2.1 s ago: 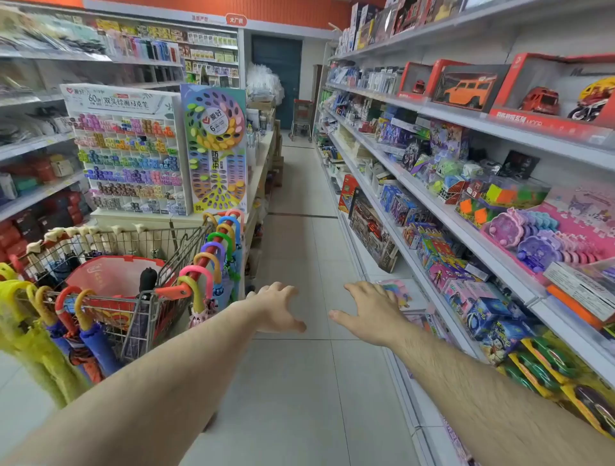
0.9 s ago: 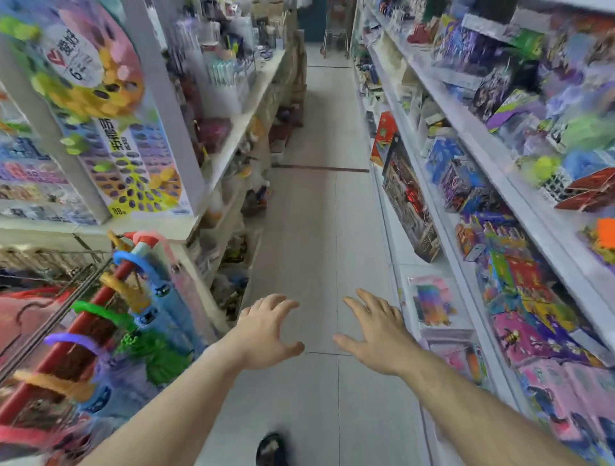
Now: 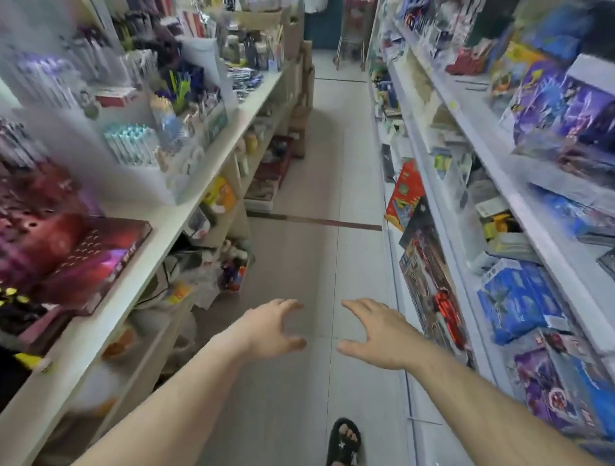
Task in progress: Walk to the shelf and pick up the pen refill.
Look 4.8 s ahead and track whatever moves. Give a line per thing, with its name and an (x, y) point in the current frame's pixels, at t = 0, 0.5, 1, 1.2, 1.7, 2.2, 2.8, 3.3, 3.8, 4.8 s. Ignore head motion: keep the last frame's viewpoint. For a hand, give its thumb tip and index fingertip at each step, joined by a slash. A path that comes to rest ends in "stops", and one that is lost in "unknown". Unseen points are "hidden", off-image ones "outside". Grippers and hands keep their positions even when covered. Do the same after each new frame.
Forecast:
bundle of pen refill packs: hidden hidden hidden hidden hidden hidden (211, 89) (211, 87) (210, 92) (196, 57)
left hand: (305, 341)/(302, 301) (307, 196)/(302, 178) (297, 128)/(293, 117) (295, 112)/(287, 104) (277, 88)/(262, 78) (252, 82)/(235, 75) (224, 89)/(206, 91) (230, 85)/(216, 86) (222, 93)/(201, 96) (207, 63)/(194, 58)
right hand: (335, 342)/(342, 298) (333, 191)/(332, 173) (312, 118)/(311, 115) (308, 111)/(304, 103) (281, 85)/(273, 81) (252, 78)/(243, 74) (232, 84)/(219, 87) (224, 76)/(213, 84) (231, 81)/(219, 85) (231, 92)/(226, 99)

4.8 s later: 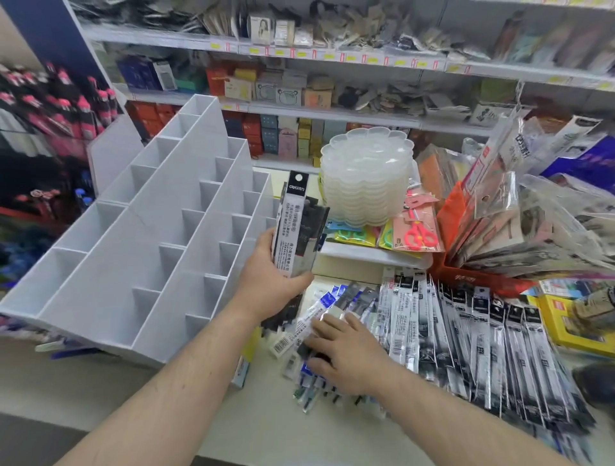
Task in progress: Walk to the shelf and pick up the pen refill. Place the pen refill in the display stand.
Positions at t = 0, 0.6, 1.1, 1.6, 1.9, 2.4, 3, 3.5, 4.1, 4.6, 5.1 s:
bundle of pen refill packs: (296, 240) (313, 258) (319, 307) (297, 302) (300, 284) (285, 261) (274, 266) (264, 260) (280, 267) (267, 255) (206, 207)
black and grey refill packs: hidden hidden hidden hidden hidden (305, 266) (315, 267) (357, 219) (317, 292) (332, 247) (321, 159)
left hand: (311, 273)/(291, 236) (332, 289)/(311, 254) (338, 326)/(314, 269) (316, 275)/(305, 274) (317, 247)/(312, 255) (309, 281)/(310, 263) (289, 277)/(298, 253) (276, 271)/(287, 251) (293, 280)/(303, 257) (287, 264)/(292, 246) (231, 211)/(222, 196)
right hand: (309, 357)/(306, 340) (332, 338)/(329, 280) (312, 341)/(309, 303) (323, 342)/(329, 296) (293, 357)/(300, 313) (268, 336)/(274, 323) (312, 249)/(302, 244) (359, 265)/(350, 256) (306, 293)/(311, 261) (327, 242)/(327, 244) (307, 160)/(309, 162)

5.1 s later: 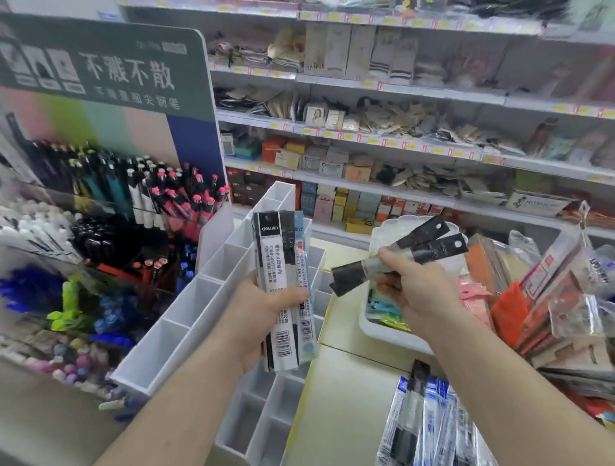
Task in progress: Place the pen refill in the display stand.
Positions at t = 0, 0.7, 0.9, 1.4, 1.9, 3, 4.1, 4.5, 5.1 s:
bundle of pen refill packs: (284, 288) (278, 288) (278, 288) (279, 288) (291, 296) (301, 310) (301, 309) (288, 296) (278, 292)
black and grey refill packs: (396, 258) (314, 195) (300, 199) stops
black and grey refill packs: hidden hidden hidden hidden hidden (336, 305) (339, 310) (348, 307) (350, 286)
left hand: (306, 294)/(299, 279) (301, 292)/(297, 273) (299, 293)/(298, 274) (303, 290)/(295, 273) (312, 301)/(310, 279) (321, 326)/(328, 293) (324, 323)/(322, 295) (311, 310)/(310, 285) (301, 296)/(293, 274)
right hand: (376, 253)/(379, 255) (298, 206)/(307, 203) (290, 214)/(303, 203) (305, 223)/(318, 206) (303, 281)/(302, 279) (322, 291)/(317, 286) (330, 284)/(315, 285) (343, 273)/(333, 275) (341, 260)/(340, 265)

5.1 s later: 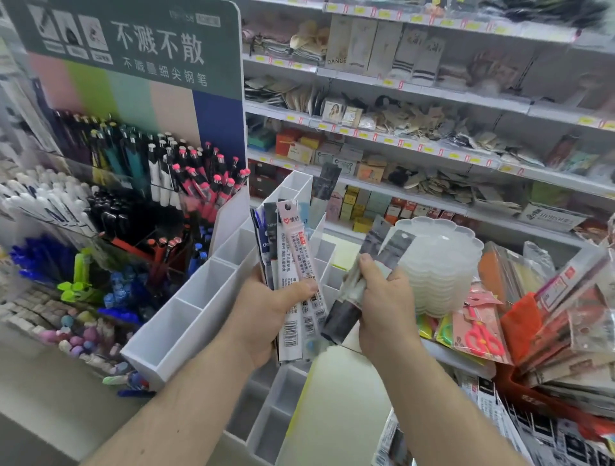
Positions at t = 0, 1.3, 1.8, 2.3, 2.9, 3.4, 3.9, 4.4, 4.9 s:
bundle of pen refill packs: (291, 281) (291, 278) (299, 284) (311, 295) (311, 293) (302, 290) (302, 288) (306, 291) (305, 293)
black and grey refill packs: (365, 281) (322, 189) stops
light blue refill packs: hidden hidden hidden hidden hidden (337, 297) (373, 295) (365, 304) (341, 299)
black and white refill pack: hidden hidden hidden hidden (347, 281) (361, 303) (376, 301) (384, 302) (362, 320)
left hand: (314, 287)/(307, 264) (313, 285)/(310, 265) (323, 293)/(317, 260) (326, 313)/(331, 277) (333, 308)/(329, 280) (326, 307)/(325, 276) (324, 297)/(316, 274) (324, 304)/(325, 275) (330, 307)/(331, 282)
right hand: (357, 254)/(355, 259) (320, 202)/(316, 206) (281, 270)/(301, 269) (326, 276)/(318, 278) (333, 269)/(324, 273) (341, 272)/(330, 268) (351, 259)/(351, 270) (356, 268)/(343, 257) (333, 277)/(337, 256)

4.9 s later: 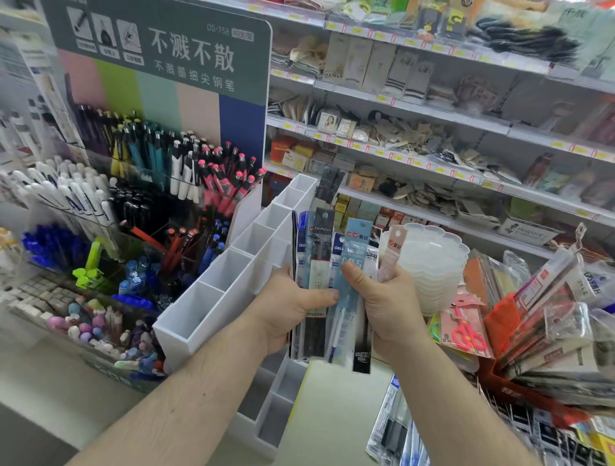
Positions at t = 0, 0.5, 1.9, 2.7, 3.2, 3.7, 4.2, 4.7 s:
bundle of pen refill packs: (313, 284) (324, 285) (175, 214) (180, 219) (194, 218) (309, 215) (349, 236) (346, 247)
light blue refill packs: (349, 288) (370, 288) (310, 184) (324, 220) (284, 255) (291, 240) (297, 224) (297, 224)
black and white refill pack: (367, 307) (387, 313) (325, 218) (331, 249) (319, 282) (369, 293) (397, 273) (404, 268)
clear refill pack with navy top: hidden (345, 292) (203, 202) (211, 208) (228, 213) (333, 219) (371, 246) (376, 256)
left hand: (336, 298)/(336, 275) (351, 304)/(338, 277) (208, 211)/(211, 185) (215, 221)/(219, 193) (230, 223)/(232, 196) (335, 227)/(326, 211) (371, 251)/(376, 238) (370, 271)/(370, 250)
right hand: (343, 268)/(345, 250) (369, 269)/(367, 265) (309, 165)/(318, 170) (317, 210)/(322, 213) (288, 257)/(295, 256) (359, 247)/(351, 263) (380, 232)/(379, 232) (388, 234)/(381, 234)

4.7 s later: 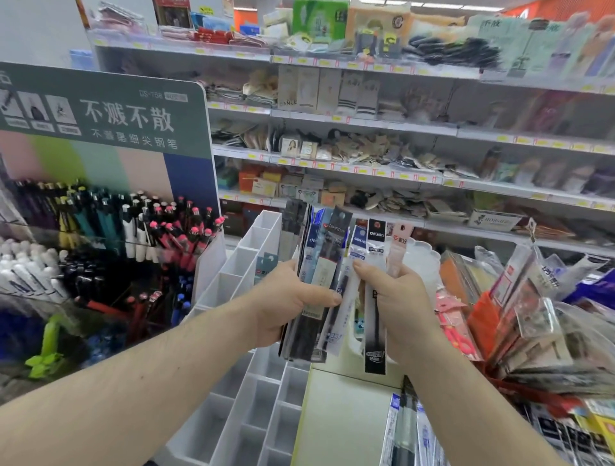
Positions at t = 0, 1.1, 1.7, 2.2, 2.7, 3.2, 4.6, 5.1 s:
bundle of pen refill packs: (315, 283) (280, 259) (286, 267) (283, 266) (285, 269) (297, 286) (252, 241) (259, 242)
black and white refill pack: (375, 296) (326, 277) (350, 305) (335, 285) (336, 301) (341, 298) (293, 169) (274, 181)
clear refill pack with navy top: (346, 288) (315, 291) (319, 286) (319, 286) (316, 304) (316, 296) stops
left hand: (342, 305)/(340, 281) (301, 274)/(297, 259) (309, 279)/(304, 268) (302, 279)/(300, 268) (307, 284)/(301, 269) (314, 302)/(309, 288) (271, 248)/(268, 233) (279, 247)/(279, 230)
right hand: (353, 264)/(347, 265) (317, 278)/(320, 284) (334, 290)/(339, 295) (318, 277)/(320, 280) (314, 294)/(318, 302) (338, 277)/(334, 279) (293, 172)/(294, 173) (284, 191)/(281, 205)

